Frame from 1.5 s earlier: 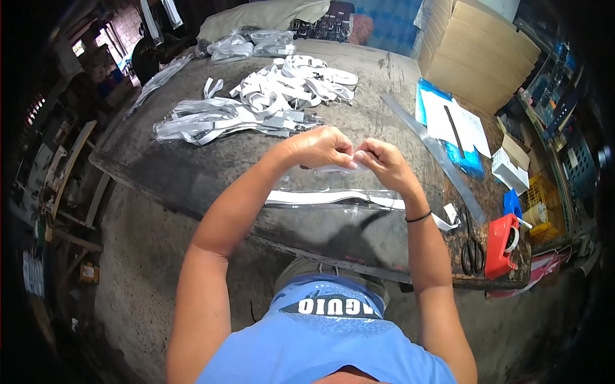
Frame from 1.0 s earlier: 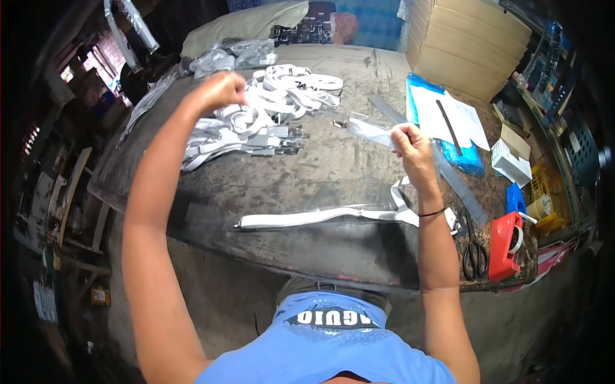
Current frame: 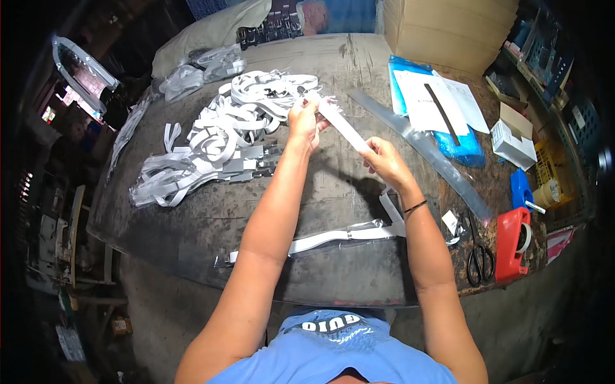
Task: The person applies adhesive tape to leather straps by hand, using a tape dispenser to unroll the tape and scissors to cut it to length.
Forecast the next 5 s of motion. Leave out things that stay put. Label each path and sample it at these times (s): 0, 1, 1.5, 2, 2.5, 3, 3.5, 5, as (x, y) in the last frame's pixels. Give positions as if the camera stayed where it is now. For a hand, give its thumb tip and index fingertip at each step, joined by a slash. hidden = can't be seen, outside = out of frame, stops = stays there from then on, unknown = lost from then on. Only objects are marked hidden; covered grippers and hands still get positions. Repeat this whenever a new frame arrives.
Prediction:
clear plastic sleeve: (312, 99) (302, 133) (310, 132) (313, 124) (322, 123) (326, 124) (341, 139) (355, 155)
left hand: (318, 100)/(319, 95) (347, 140)/(345, 135) (343, 146)/(349, 146) (331, 129)/(336, 127) (336, 130)/(338, 123) (337, 128)/(338, 123) (360, 149)/(358, 143) (290, 86)/(267, 77)
right hand: (358, 145)/(360, 147) (367, 167)/(365, 167) (378, 187)/(375, 184) (363, 168)/(369, 164) (388, 139)/(387, 151) (387, 148)/(382, 154) (382, 181)/(382, 171) (386, 173)/(383, 179)

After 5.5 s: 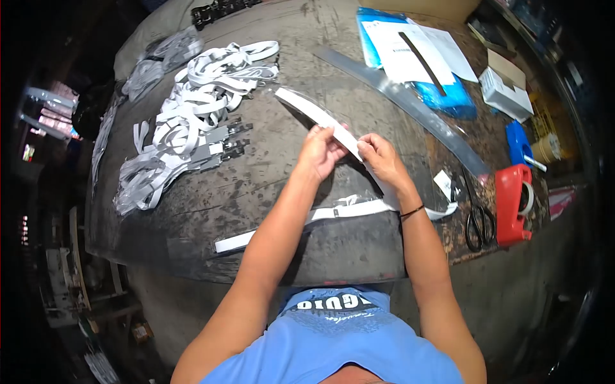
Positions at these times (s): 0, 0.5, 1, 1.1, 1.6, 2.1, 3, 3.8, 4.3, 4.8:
white Y-shaped suspender strap: (389, 204) (388, 202) (388, 200) (386, 198) (378, 195) (382, 196) (381, 208) (381, 225) (374, 220) (362, 216)
clear plastic sleeve: (312, 111) (317, 116) (326, 124) (325, 122) (326, 124) (327, 126) (319, 136) stops
left hand: (332, 125)/(335, 123) (349, 136)/(339, 132) (367, 153)/(358, 147) (370, 156)/(361, 149) (379, 165)/(371, 158) (368, 165)/(366, 166) (219, 251)/(212, 232) (333, 274)/(338, 261) (418, 239)/(423, 230) (401, 227)/(409, 221)
right hand: (362, 144)/(360, 145) (370, 163)/(372, 153) (377, 169)/(380, 149) (377, 171)/(380, 148) (386, 183)/(386, 158) (393, 192)/(394, 165) (384, 199)/(386, 183) (473, 208)/(474, 203) (454, 223)/(467, 208) (406, 209)/(412, 181)

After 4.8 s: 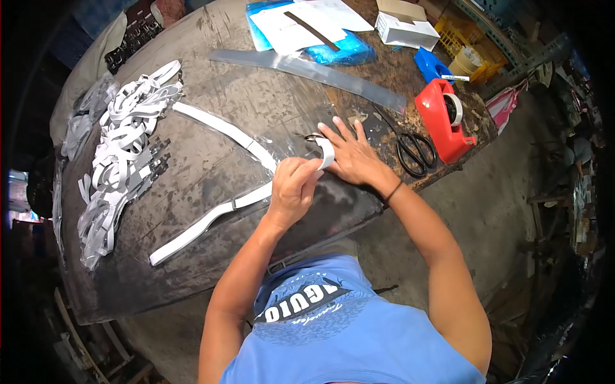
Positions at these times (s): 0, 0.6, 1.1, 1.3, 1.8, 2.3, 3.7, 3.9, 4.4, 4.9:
white Y-shaped suspender strap: (276, 178) (281, 176) (279, 175) (277, 175) (277, 175) (233, 194) (266, 173) (262, 186) (261, 193) (267, 203)
clear plastic sleeve: hidden hidden hidden (317, 51) outside (321, 132) (399, 216) (358, 187) stops
left hand: (318, 174)/(321, 163) (331, 180)/(336, 169) (333, 186)/(328, 167) (332, 186)/(326, 167) (333, 187)/(328, 169) (310, 172)/(283, 128) (333, 152)/(335, 149) (325, 165)/(330, 158) (318, 174)/(325, 166) (327, 191)/(298, 188)
right hand: (326, 160)/(321, 132) (360, 75)/(363, 74) (300, 47)/(313, 46) (304, 44)/(311, 46) outside (345, 141)/(353, 131) (406, 193)/(406, 192) (373, 163)/(371, 165) (352, 166)/(354, 161) (340, 159)/(344, 160)

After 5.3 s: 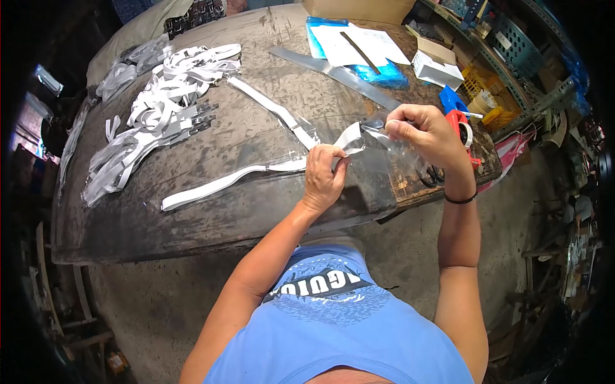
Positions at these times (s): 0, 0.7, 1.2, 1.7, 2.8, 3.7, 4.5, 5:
white Y-shaped suspender strap: (315, 154) (310, 151) (313, 152) (311, 144) (301, 136) (299, 136) (300, 137) (305, 140)
clear plastic sleeve: (392, 149) (392, 160) (401, 163) (398, 157) (418, 164) (416, 165) (413, 163) (407, 168)
left hand: (346, 161)/(337, 152) (360, 136)/(360, 124) (369, 148)/(363, 135) (369, 147)/(365, 143) (360, 143)/(355, 138) (359, 144)/(354, 138) (360, 147)/(354, 139) (365, 153)/(359, 144)
right hand: (389, 125)/(387, 131) (395, 138)/(393, 138) (403, 144)/(402, 147) (409, 155)/(408, 154) (418, 153)/(421, 152) (416, 151)/(417, 150) (412, 157)/(416, 152) (402, 156)/(401, 149)

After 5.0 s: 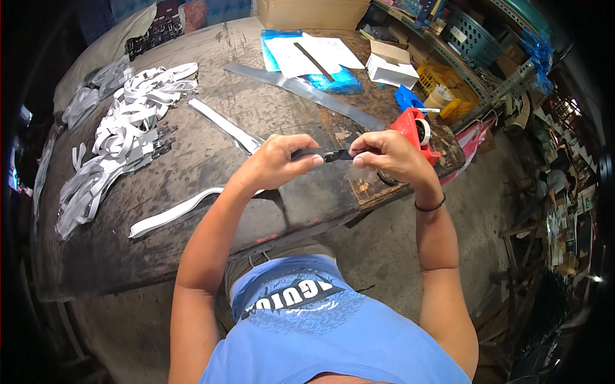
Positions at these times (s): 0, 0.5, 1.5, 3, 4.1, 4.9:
white Y-shaped suspender strap: (259, 156) (256, 160) (256, 161) (263, 168) (260, 167) (255, 162)
clear plastic sleeve: (363, 171) (359, 178) (343, 180) (353, 172) (352, 166) (348, 161)
right hand: (356, 160)/(355, 153) (349, 172)/(344, 167) (343, 146)/(342, 148) (344, 160)/(322, 140) (339, 140)/(340, 140) (338, 143)/(335, 138)

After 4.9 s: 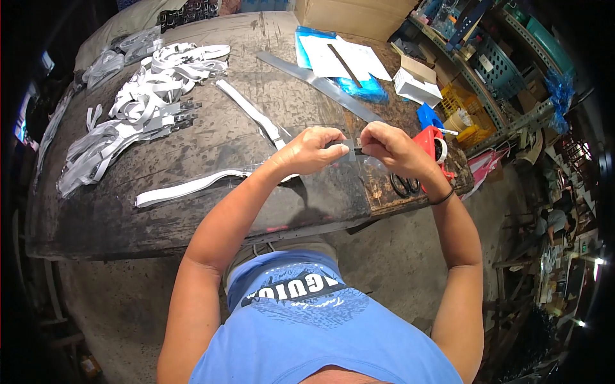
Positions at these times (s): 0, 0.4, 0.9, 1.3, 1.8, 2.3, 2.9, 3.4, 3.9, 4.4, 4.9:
clear plastic sleeve: (373, 165) (372, 167) (370, 170) (369, 169) (371, 169) (371, 172) (375, 160) (371, 163) (371, 163) (367, 152) (351, 121)
left hand: (347, 150)/(344, 148) (347, 154)/(344, 157) (349, 155)/(346, 153) (350, 155)/(346, 146) (348, 152)/(344, 144) (349, 154)/(348, 145) (339, 145)/(335, 145) (339, 147)/(336, 150) (341, 149)/(339, 145) (338, 149)/(344, 134) (325, 141)/(332, 127)
right hand: (366, 147)/(364, 141) (369, 152)/(360, 145) (365, 152)/(366, 147) (364, 151)/(365, 149) (368, 156)/(360, 145) (367, 161)/(353, 145) (365, 138)/(369, 140) (363, 147)/(355, 136) (365, 151)/(353, 136) (343, 145)/(344, 123) (401, 138)/(383, 144)

